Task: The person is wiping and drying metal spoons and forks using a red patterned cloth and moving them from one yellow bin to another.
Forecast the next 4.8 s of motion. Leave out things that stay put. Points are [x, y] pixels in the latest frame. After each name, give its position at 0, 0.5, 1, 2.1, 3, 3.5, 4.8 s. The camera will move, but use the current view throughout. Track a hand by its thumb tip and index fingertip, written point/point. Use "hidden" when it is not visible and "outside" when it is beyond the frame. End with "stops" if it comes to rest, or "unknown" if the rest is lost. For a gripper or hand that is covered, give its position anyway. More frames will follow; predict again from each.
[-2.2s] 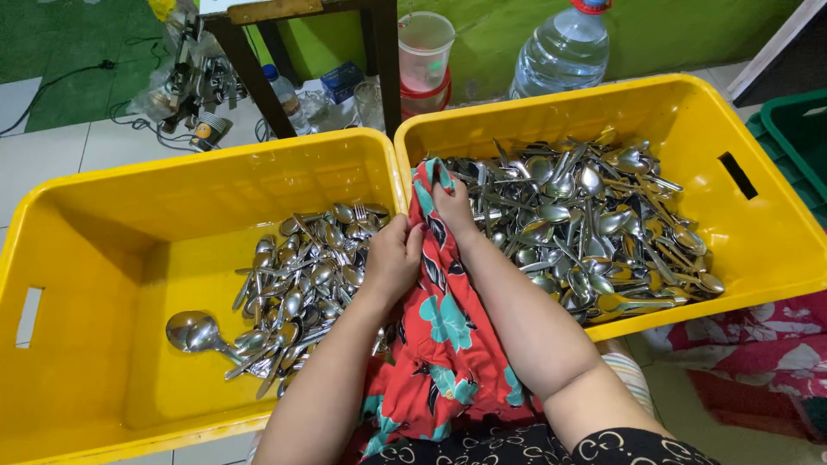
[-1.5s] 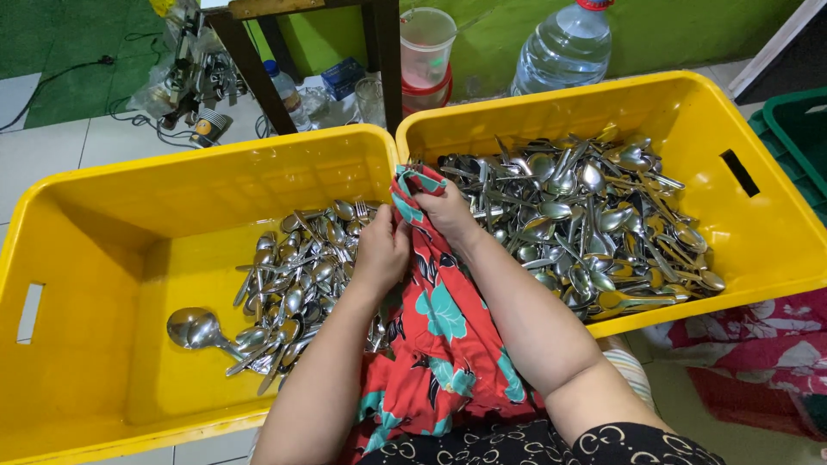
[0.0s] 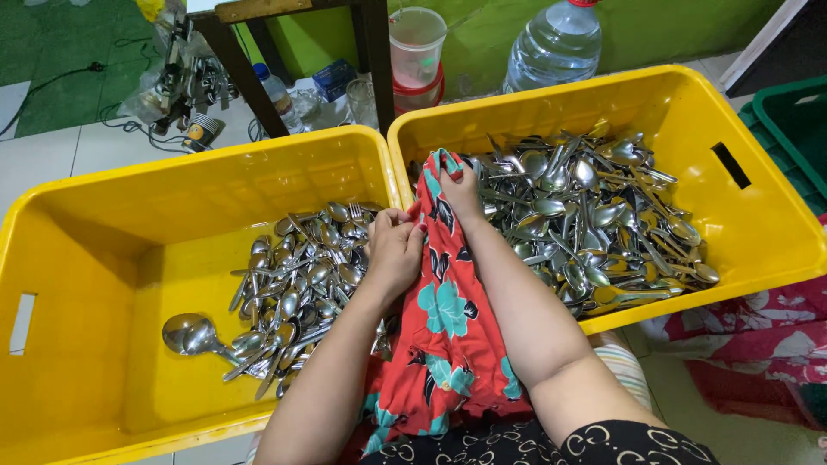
red floral cloth: [445, 313] [451, 307] [450, 298] [445, 315] [436, 334] [430, 339] [422, 349]
metal fork: hidden hidden [417, 176] [446, 178] [407, 243] [390, 256] [314, 233]
left hand: [425, 226]/[418, 246] [435, 243]/[430, 260] [409, 217]/[408, 242] [429, 242]/[427, 243] [377, 205]/[389, 212] [355, 202]/[367, 218] [254, 202]/[274, 208]
right hand: [437, 171]/[440, 162] [470, 161]/[475, 165] [475, 145]/[440, 162] [452, 159]/[446, 165] [396, 218]/[397, 219] [379, 228]/[375, 229] [366, 261]/[360, 262]

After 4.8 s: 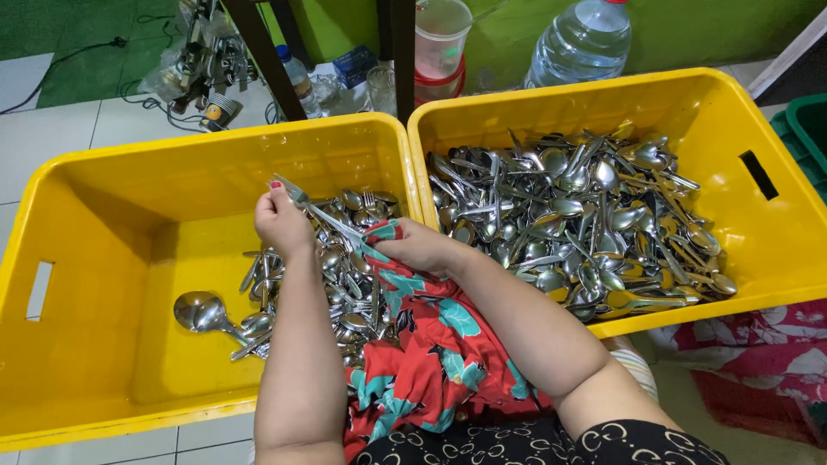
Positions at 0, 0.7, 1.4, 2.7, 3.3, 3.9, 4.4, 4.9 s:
red floral cloth: [432, 342] [434, 309] [437, 312] [429, 311] [445, 319] [452, 314] stops
metal spoon: hidden hidden hidden [349, 205] [386, 210] [425, 215] [426, 212] hidden
left hand: [272, 186]/[291, 193] [383, 274]/[357, 254] [382, 277]/[368, 274] [353, 218]/[337, 182] [415, 216]/[388, 190] [436, 229]/[426, 232] [438, 223]/[422, 217] [428, 216]/[424, 225]
right hand: [381, 251]/[374, 251] [432, 183]/[422, 192] [419, 190]/[412, 196] [424, 183]/[413, 186] [406, 193]/[402, 182] [424, 183]/[419, 182] [428, 189]/[427, 179] [434, 187]/[430, 175]

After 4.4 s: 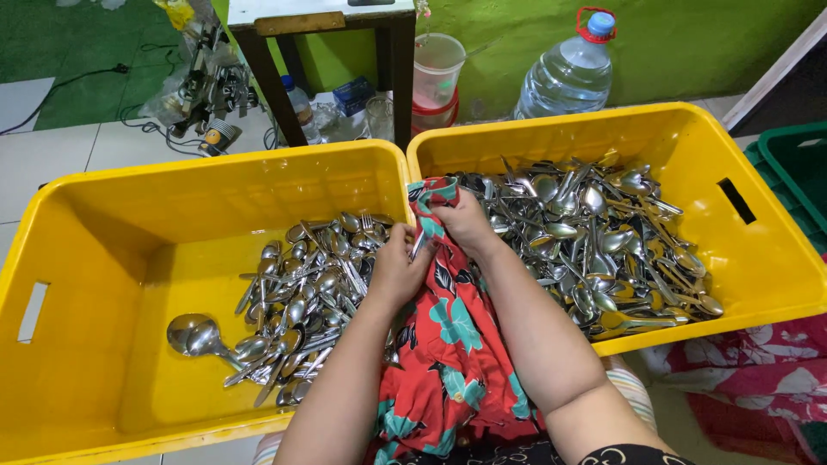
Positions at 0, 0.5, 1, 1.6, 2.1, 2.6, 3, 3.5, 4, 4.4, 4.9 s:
metal spoon: [423, 232] hidden hidden hidden hidden hidden [408, 203] [414, 205] [419, 206] stops
left hand: [434, 243]/[418, 238] [425, 237]/[420, 245] [416, 231]/[418, 247] [431, 240]/[430, 253] [419, 238]/[419, 250] [412, 232]/[414, 248] [399, 227]/[406, 242] [421, 238]/[423, 251] [422, 241]/[423, 254] [413, 235]/[419, 248] [426, 243]/[428, 256]
right hand: [424, 210]/[424, 201] [430, 208]/[426, 197] [430, 203]/[430, 195] [466, 181]/[459, 194] [455, 193]/[446, 203] [437, 202]/[427, 205] [410, 214]/[407, 211] [435, 190]/[439, 187] [437, 197]/[439, 189] [419, 206]/[422, 200] [450, 186]/[455, 181]

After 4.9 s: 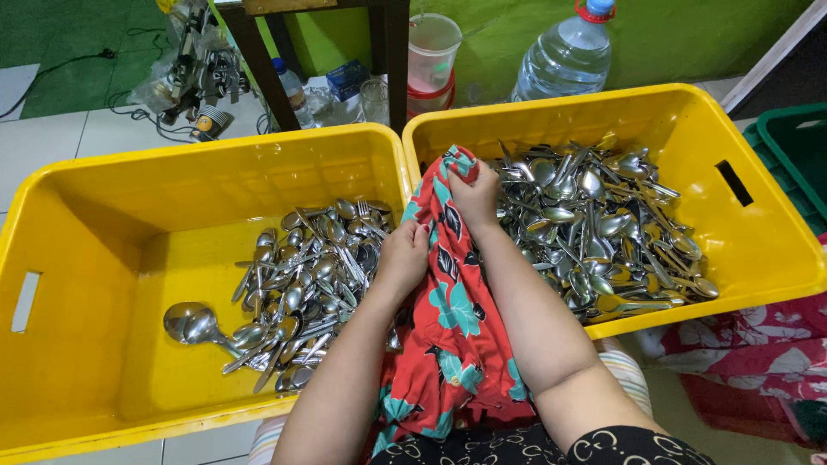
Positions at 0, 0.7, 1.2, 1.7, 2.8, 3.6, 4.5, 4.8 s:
red floral cloth: [450, 310] [447, 321] [447, 320] [446, 320] [445, 317] [428, 343] [426, 350] [425, 338]
metal spoon: [421, 192] [419, 190] [430, 184] [432, 182] [437, 181] [370, 226] [316, 222] [360, 166]
left hand: [424, 229]/[427, 243] [409, 219]/[413, 230] [446, 227]/[423, 226] [415, 216]/[414, 231] [410, 215]/[406, 227] [343, 192]/[355, 201] [278, 189]/[293, 193] [266, 190]/[292, 190]
right hand: [448, 171]/[453, 166] [419, 187]/[418, 186] [435, 178]/[429, 182] [436, 169]/[427, 190] [440, 172]/[443, 188] [371, 240]/[365, 244] [369, 256]/[362, 263] [394, 209]/[392, 218]

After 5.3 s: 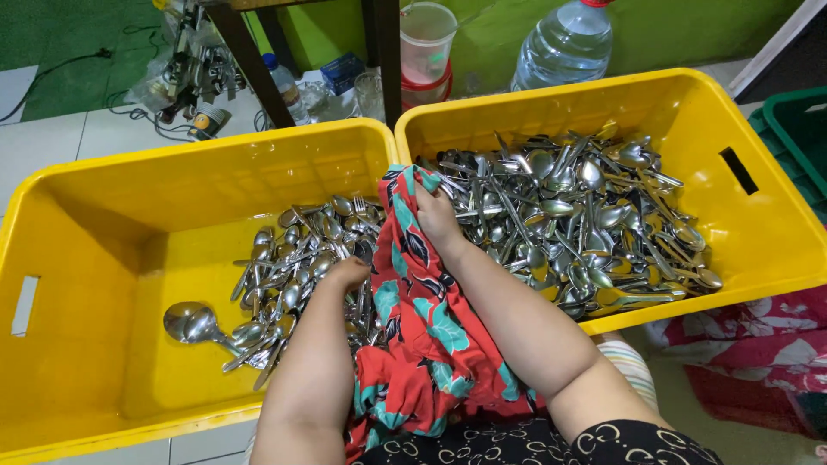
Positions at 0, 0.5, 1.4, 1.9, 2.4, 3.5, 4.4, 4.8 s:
red floral cloth: [421, 318] [420, 315] [423, 307] [424, 308] [425, 309] [430, 313] [433, 311] [439, 311]
metal fork: hidden hidden hidden hidden hidden [371, 237] [362, 190] [391, 203]
left hand: [370, 275]/[368, 280] [378, 273]/[369, 277] [373, 282]/[352, 279] [365, 278]/[342, 271] [360, 270]/[346, 278] [350, 233]/[362, 225] [372, 208]/[383, 211] [412, 227]/[421, 232]
right hand: [405, 176]/[401, 194] [394, 181]/[390, 193] [425, 171]/[415, 176] [429, 180]/[438, 179] [426, 184]/[434, 183] [429, 170]/[430, 175] [428, 165]/[432, 163] [407, 181]/[406, 172]

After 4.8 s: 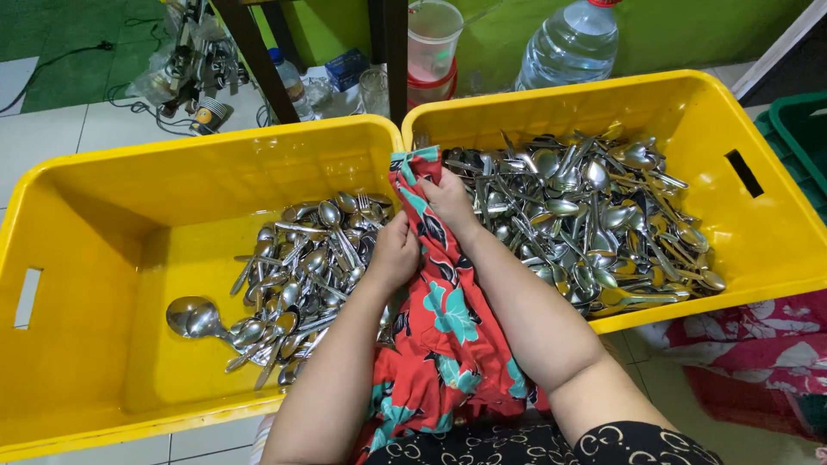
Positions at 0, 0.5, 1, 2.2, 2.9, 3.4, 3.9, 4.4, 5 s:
metal fork: [395, 201] [429, 216] [440, 214] [435, 209] [432, 197] [443, 212] [435, 192] [434, 184] [432, 165]
left hand: [416, 225]/[425, 230] [431, 235]/[429, 241] [433, 242]/[433, 249] [433, 236]/[435, 244] [428, 228]/[435, 243] [436, 238]/[440, 252] [435, 229]/[436, 239] [424, 223]/[426, 242] [431, 225]/[420, 227]
right hand: [411, 179]/[410, 170] [433, 168]/[431, 172] [456, 158]/[458, 162] [429, 179]/[435, 172] [423, 187]/[423, 183] [462, 168]/[462, 166] [430, 175]/[431, 169] [428, 175]/[430, 171] [422, 179]/[424, 168]

